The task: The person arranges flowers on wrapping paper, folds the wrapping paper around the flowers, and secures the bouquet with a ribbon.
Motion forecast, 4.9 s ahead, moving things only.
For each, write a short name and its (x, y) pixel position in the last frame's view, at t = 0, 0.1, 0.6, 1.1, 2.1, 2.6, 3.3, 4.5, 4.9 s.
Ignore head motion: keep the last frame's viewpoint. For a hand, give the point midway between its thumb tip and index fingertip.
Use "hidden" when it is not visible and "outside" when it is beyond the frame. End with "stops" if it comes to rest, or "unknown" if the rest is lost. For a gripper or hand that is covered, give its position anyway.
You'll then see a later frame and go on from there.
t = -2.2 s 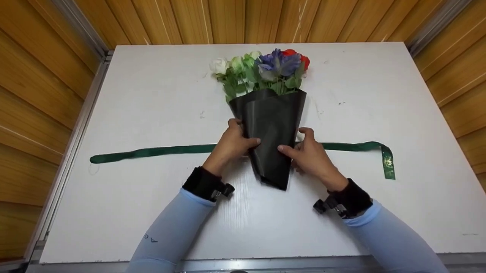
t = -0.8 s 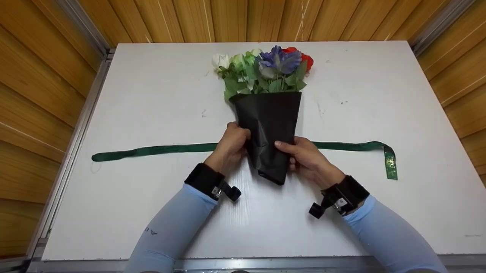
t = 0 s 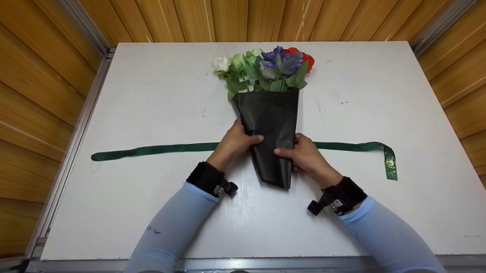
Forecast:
green satin ribbon: (210, 147) (210, 147) (210, 147) (210, 147) (210, 147) (235, 146) (272, 143) (298, 140) (287, 123)
left hand: (258, 130) (257, 132) (253, 128) (239, 120) (231, 137) (185, 147) (272, 130) (281, 122) (294, 130)
right hand: (283, 148) (286, 147) (265, 164) (261, 168) (262, 168) (262, 168) (264, 167) (312, 122) (289, 115)

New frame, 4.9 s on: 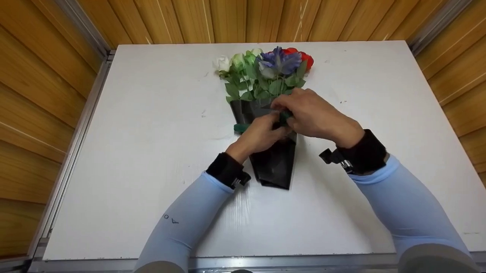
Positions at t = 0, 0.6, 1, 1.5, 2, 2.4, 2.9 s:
green satin ribbon: (287, 121) (272, 108) (269, 131) (273, 124) (277, 122) (275, 129) (267, 137)
left hand: (294, 129) (286, 130) (285, 127) (278, 131) (276, 124) (281, 131) (251, 138)
right hand: (289, 114) (281, 82) (278, 125) (286, 134) (284, 137) (286, 138) (306, 142)

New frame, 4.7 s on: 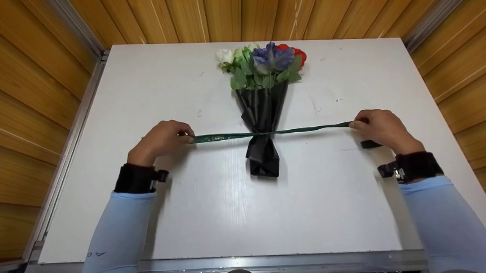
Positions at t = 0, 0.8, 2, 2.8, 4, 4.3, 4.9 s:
green satin ribbon: (263, 134) (263, 134) (272, 129) (273, 130) (262, 127) (259, 124) (267, 131)
left hand: (197, 143) (229, 136) (261, 134) (269, 136) (247, 110) (233, 127) (279, 158)
right hand: (356, 128) (327, 138) (282, 61) (253, 92) (271, 121) (272, 118) (267, 118)

